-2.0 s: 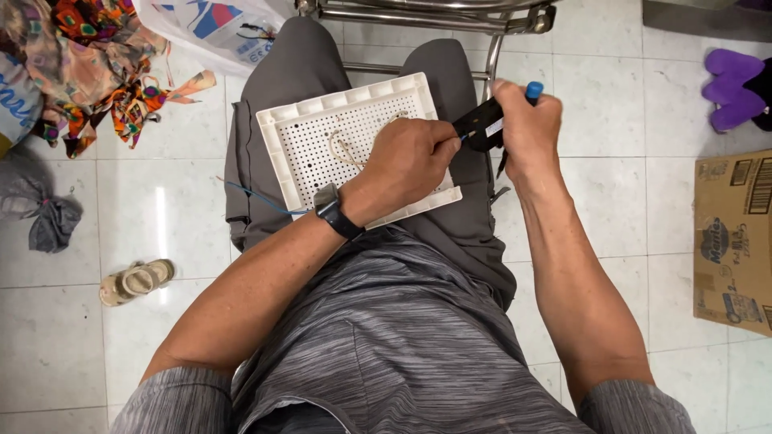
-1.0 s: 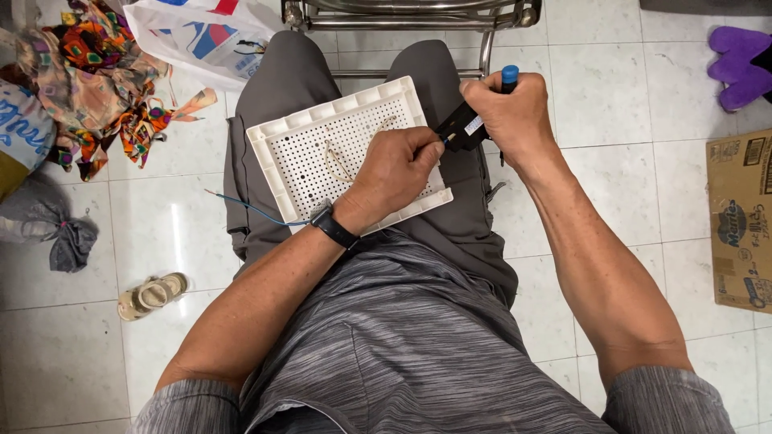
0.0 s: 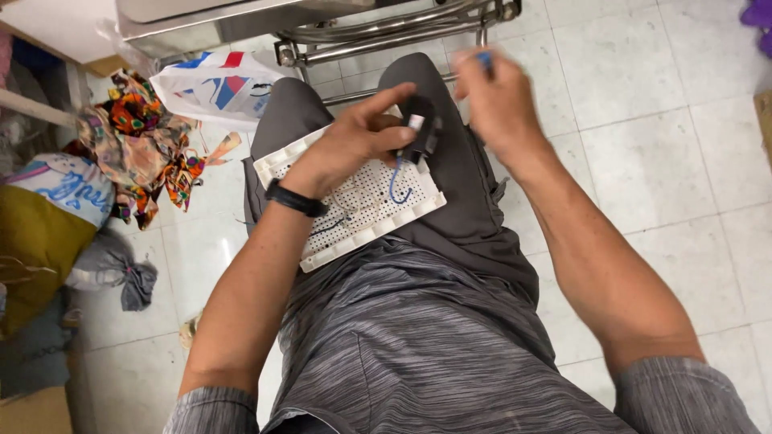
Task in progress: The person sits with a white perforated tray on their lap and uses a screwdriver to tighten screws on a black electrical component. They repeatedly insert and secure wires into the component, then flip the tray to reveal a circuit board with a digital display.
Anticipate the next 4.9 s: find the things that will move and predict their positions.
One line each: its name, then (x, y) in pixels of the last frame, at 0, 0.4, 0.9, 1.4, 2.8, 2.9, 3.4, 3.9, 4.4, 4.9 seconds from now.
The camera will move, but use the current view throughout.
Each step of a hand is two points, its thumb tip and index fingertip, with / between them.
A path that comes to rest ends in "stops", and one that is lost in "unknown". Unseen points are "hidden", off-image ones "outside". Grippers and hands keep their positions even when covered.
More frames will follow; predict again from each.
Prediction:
black circuit breaker: (417, 128) (402, 124) (402, 129) (402, 129) (404, 133) (406, 135) (404, 134) (404, 135) (400, 136) (397, 134)
black screwdriver with blue cap: (478, 96) (517, 152) (467, 177) (454, 175) (457, 167) (459, 170) (460, 174) (463, 170) (457, 174) (452, 176)
left hand: (413, 134)/(416, 87) (390, 128)/(402, 82) (389, 135)/(406, 91) (390, 134)/(405, 93) (396, 139)/(406, 102) (400, 141)/(407, 104) (399, 141)/(405, 103) (400, 139)/(406, 103) (396, 142)/(401, 101) (396, 140)/(398, 99)
right hand: (460, 56)/(455, 80) (593, 106)/(515, 113) (481, 176)/(488, 170) (462, 179)/(474, 171) (478, 175)/(488, 161) (479, 179)/(488, 168) (470, 182)/(486, 180) (479, 176)/(490, 178) (472, 181)/(481, 181) (465, 185)/(470, 198)

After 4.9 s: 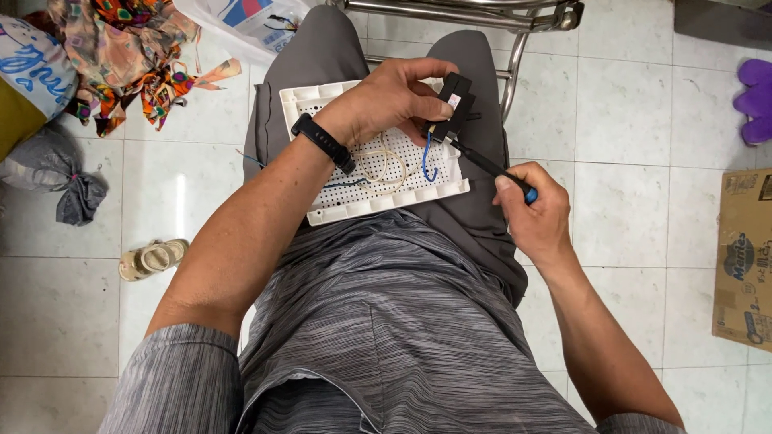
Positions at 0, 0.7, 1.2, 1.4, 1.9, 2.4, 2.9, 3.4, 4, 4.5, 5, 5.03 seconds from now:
white perforated electrical mounting board: (374, 149) (374, 149) (374, 149) (374, 149) (374, 149) (374, 149) (357, 139) (392, 128) (375, 107) (376, 78) (460, 125) (467, 133)
black circuit breaker: (449, 107) (450, 109) (451, 109) (450, 110) (452, 113) (506, 134) (516, 131) (504, 124) (486, 134) (479, 164) (478, 174) (474, 173)
black screwdriver with blue cap: (491, 166) (488, 168) (482, 172) (482, 169) (510, 200) (571, 113) (576, 110) (552, 96) (531, 103) (521, 162) stops
left hand: (449, 113)/(459, 71) (449, 116)/(461, 74) (450, 114)/(462, 74) (449, 115)/(461, 75) (446, 119)/(468, 70) (449, 99)/(473, 71) (361, 110)/(354, 103) (381, 141)/(394, 131) (351, 116)/(354, 97) (347, 67)/(339, 48) (434, 150)/(434, 109) (435, 156)/(439, 116)
right hand: (502, 179)/(502, 193) (500, 177)/(502, 189) (482, 185)/(490, 174) (489, 177)/(491, 177) (503, 209)/(503, 209) (505, 129)/(502, 118) (529, 103)/(526, 116) (525, 102)/(506, 121) (499, 113)/(497, 115) (519, 177)/(504, 140) (494, 163)/(497, 174) (494, 162)/(493, 172)

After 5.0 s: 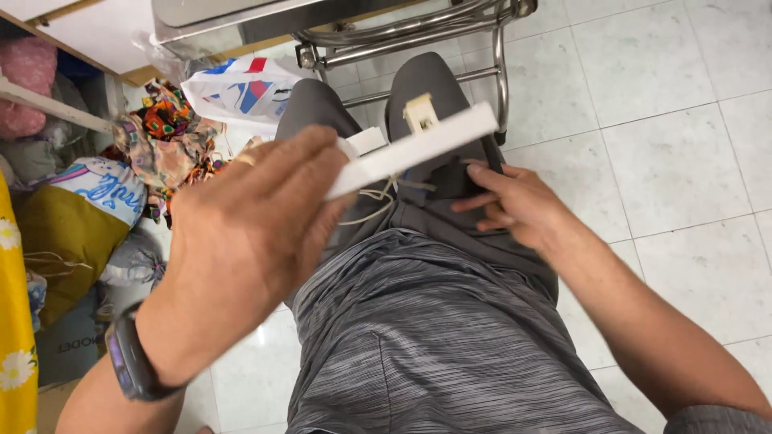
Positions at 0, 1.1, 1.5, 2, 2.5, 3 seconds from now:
white perforated electrical mounting board: (386, 159) (373, 221) (362, 207) stops
black circuit breaker: (458, 178) (452, 112) (421, 114) (427, 104) (440, 109) (428, 114)
black screwdriver with blue cap: (495, 157) (501, 70) (452, 96) (458, 114) (466, 104) (462, 113)
left hand: (350, 190)/(340, 158) (386, 200)/(364, 137) (406, 152)/(394, 92) (427, 121)/(403, 127) (436, 127)/(422, 124) (320, 199)/(296, 171)
right hand: (470, 164)/(480, 172) (471, 91)/(464, 76) (434, 112)/(426, 85) (441, 114)/(422, 101) (453, 94)/(448, 80) (437, 105)/(435, 81)

